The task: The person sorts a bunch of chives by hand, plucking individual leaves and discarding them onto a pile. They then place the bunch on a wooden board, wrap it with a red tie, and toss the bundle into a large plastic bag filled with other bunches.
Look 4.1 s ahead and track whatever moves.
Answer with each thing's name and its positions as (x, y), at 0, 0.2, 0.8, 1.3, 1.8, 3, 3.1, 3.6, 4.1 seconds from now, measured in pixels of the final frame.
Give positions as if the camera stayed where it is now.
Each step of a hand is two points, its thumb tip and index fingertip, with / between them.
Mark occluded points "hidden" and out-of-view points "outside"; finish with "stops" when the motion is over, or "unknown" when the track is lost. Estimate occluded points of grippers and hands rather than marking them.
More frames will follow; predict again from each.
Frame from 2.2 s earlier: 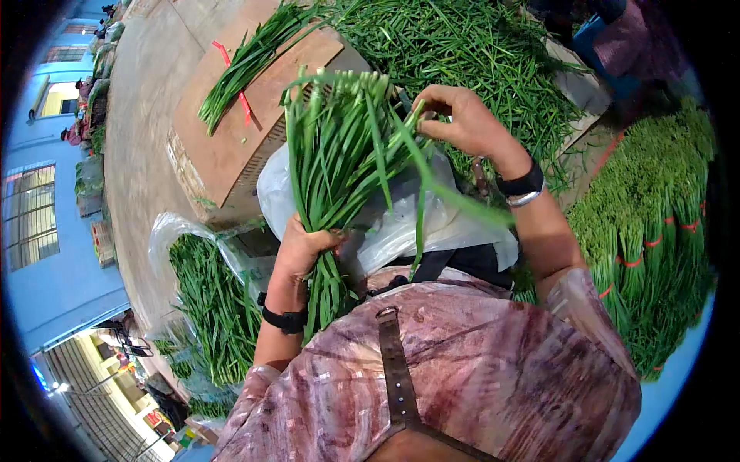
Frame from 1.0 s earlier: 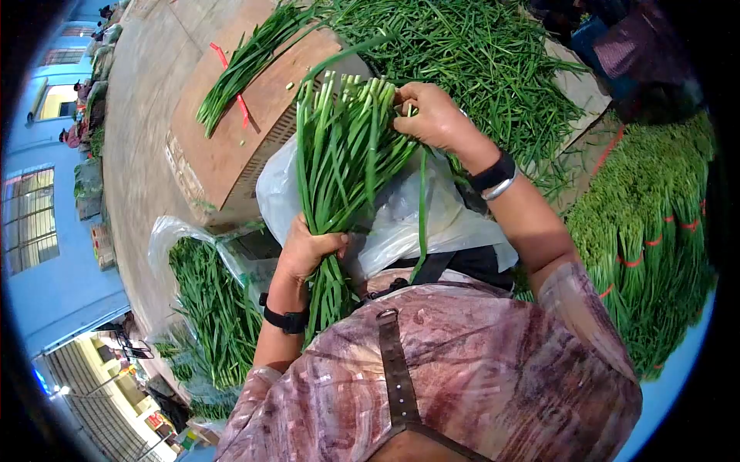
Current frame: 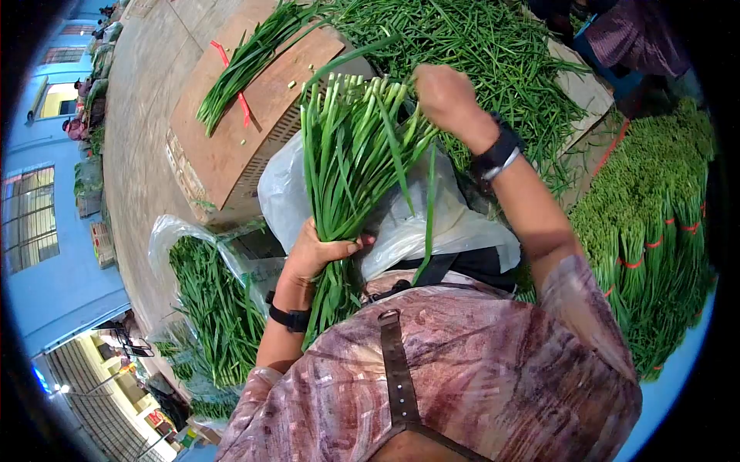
large untied bunch of chives: (346, 179) (346, 177) (347, 175) (346, 174) (348, 171) (333, 165) stops
left hand: (355, 245)/(355, 222) (357, 245)/(356, 223) (356, 244)/(354, 220) (344, 235)/(339, 209) (347, 234)/(343, 206) (331, 212)/(318, 175) (332, 210)/(321, 173) (334, 211)/(317, 168) (332, 211)/(316, 167)
right hand: (419, 83)/(424, 86) (449, 43)/(445, 59) (444, 74)/(460, 58) (419, 115)/(421, 112) (417, 91)/(426, 62) (420, 128)/(422, 131) (409, 125)/(417, 129) (418, 83)/(424, 75) (407, 118)/(413, 107)

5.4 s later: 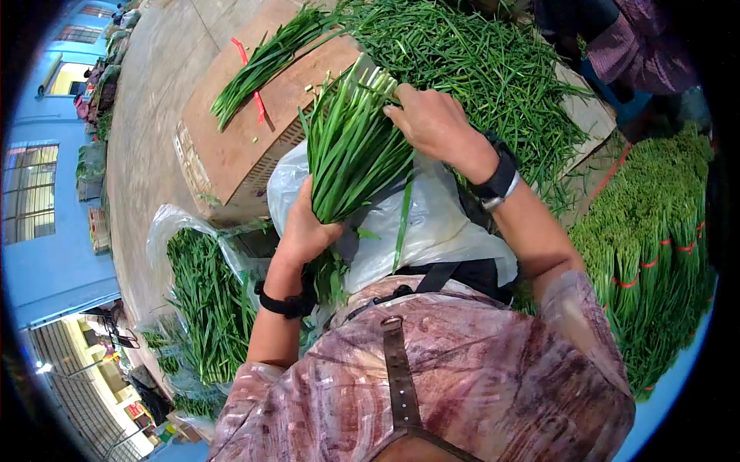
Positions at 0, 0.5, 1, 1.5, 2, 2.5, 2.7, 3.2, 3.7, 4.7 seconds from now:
large untied bunch of chives: (346, 169) (348, 164) (323, 158) (338, 164) (335, 167) (338, 166) (342, 167) (338, 157) (349, 168) (355, 167)
left hand: (341, 219)/(329, 174) (338, 219)/(327, 175) (313, 208)/(296, 168) (329, 210)/(322, 171) (330, 215)/(327, 180) (327, 215)/(324, 174) (333, 212)/(321, 170) (299, 192)/(307, 141) (309, 189)/(319, 148) (320, 197)/(333, 161)
right hand: (403, 111)/(401, 101) (487, 60)/(496, 56) (435, 115)/(432, 99) (391, 108)/(403, 87) (424, 134)/(425, 110) (407, 128)/(409, 121) (425, 109)/(425, 110) (420, 110)/(428, 74) (443, 166)/(453, 134) (431, 140)/(444, 112)

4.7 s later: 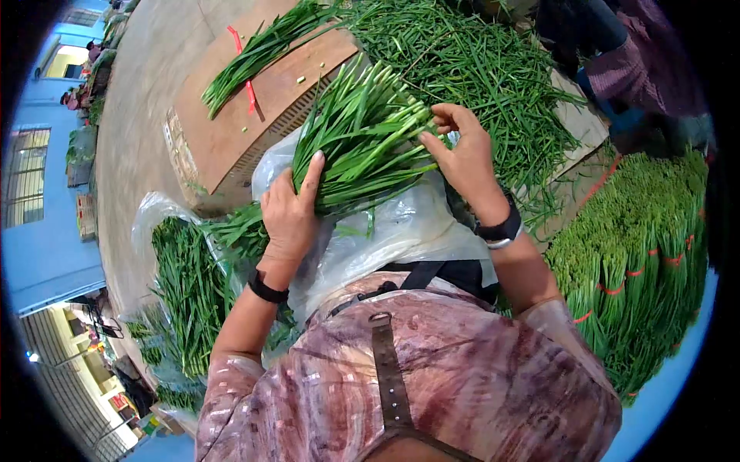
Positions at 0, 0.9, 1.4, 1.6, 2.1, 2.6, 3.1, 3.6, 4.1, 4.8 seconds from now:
left hand: (307, 190)/(321, 153) (305, 189)/(317, 155) (311, 193)/(319, 155) (311, 192)/(323, 157) (311, 193)/(321, 159) (307, 189)/(293, 151) (309, 192)/(308, 153) (312, 194)/(309, 152) (306, 193)/(310, 150) (309, 194)/(305, 152)
right hand: (422, 138)/(436, 110) (396, 116)/(415, 112) (477, 85)/(492, 81) (381, 108)/(412, 119) (466, 65)/(477, 71) (408, 104)/(419, 96) (442, 80)/(443, 82) (417, 98)/(424, 96) (517, 86)/(528, 78) (399, 124)/(405, 111)

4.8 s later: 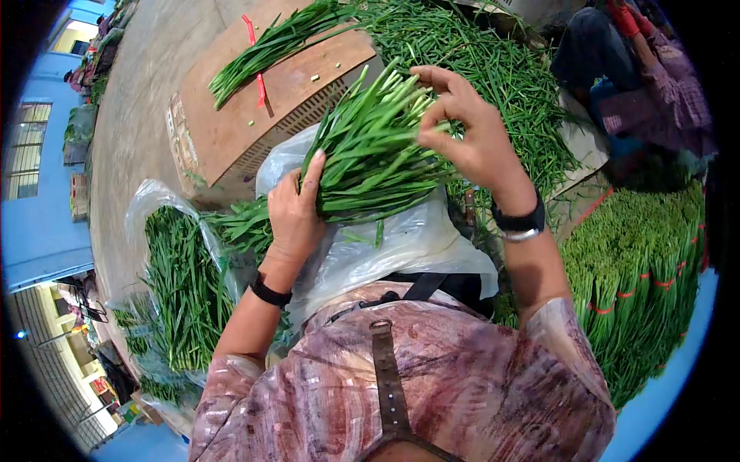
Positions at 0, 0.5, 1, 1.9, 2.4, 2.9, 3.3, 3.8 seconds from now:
large untied bunch of chives: (348, 167) (356, 171) (345, 181) (345, 181) (349, 184) (352, 180) (353, 187) (354, 188)
left hand: (317, 196)/(318, 153) (324, 201)/(341, 167) (318, 199)/(337, 169) (310, 201)/(314, 162) (308, 206)/(302, 189) (299, 199)/(301, 181) (296, 200)/(300, 183) (307, 205)/(303, 189)
right hand: (421, 136)/(429, 124) (484, 148)/(488, 144) (436, 112)/(427, 107) (387, 35)/(383, 27) (461, 140)/(457, 136) (481, 146)/(474, 144) (470, 142)/(463, 139) (441, 150)/(438, 138)

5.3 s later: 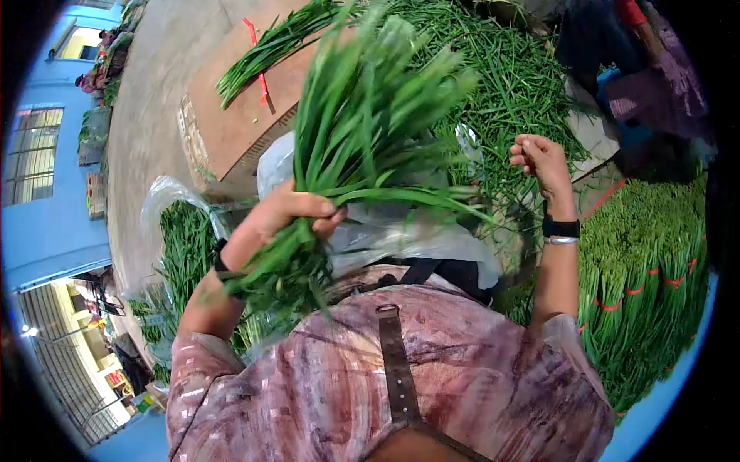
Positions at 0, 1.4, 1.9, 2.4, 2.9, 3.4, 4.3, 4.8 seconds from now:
large untied bunch of chives: (341, 156) (326, 180) (327, 178) (329, 178) (327, 178) (329, 180) (322, 176) (316, 177)
left hand: (331, 216)/(343, 202) (305, 234)/(333, 219) (304, 233)/(333, 224) (311, 231)/(337, 220) (313, 236)/(337, 221) (310, 232)/(328, 233) (302, 218)/(325, 210) (305, 220)/(317, 225)
right hand: (525, 138)/(516, 138) (453, 38)/(458, 27) (408, 107)/(403, 98) (426, 85)/(429, 85) (376, 102)/(375, 95) (498, 97)/(515, 94) (418, 132)/(415, 131) (409, 147)/(404, 140)

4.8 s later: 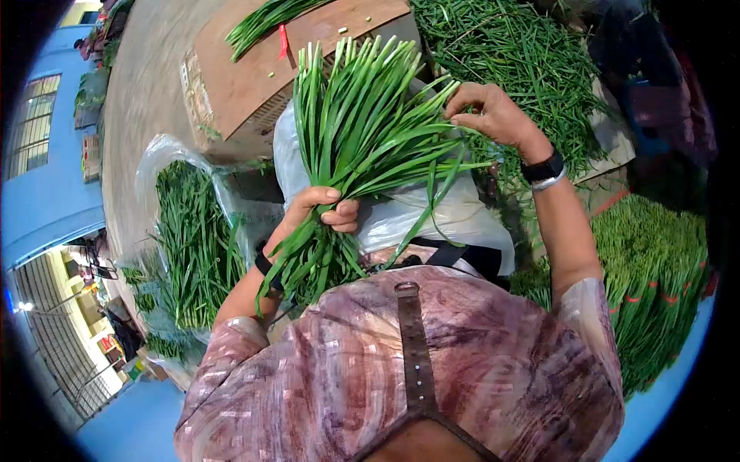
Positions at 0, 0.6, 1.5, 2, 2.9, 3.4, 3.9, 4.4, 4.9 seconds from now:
left hand: (335, 192)/(347, 198) (333, 195)/(350, 201) (337, 202)/(354, 182) (330, 209)/(353, 190) (348, 211)/(366, 194) (338, 211)/(358, 192) (330, 204)/(357, 187) (345, 208)/(365, 195) (343, 211)/(367, 192)
right hand: (454, 122)/(449, 114) (508, 81)/(502, 84) (514, 127)/(506, 92) (454, 104)/(452, 103) (492, 56)/(486, 48) (450, 109)/(446, 94) (423, 81)/(434, 87) (448, 78)/(451, 78) (447, 53)/(435, 46)

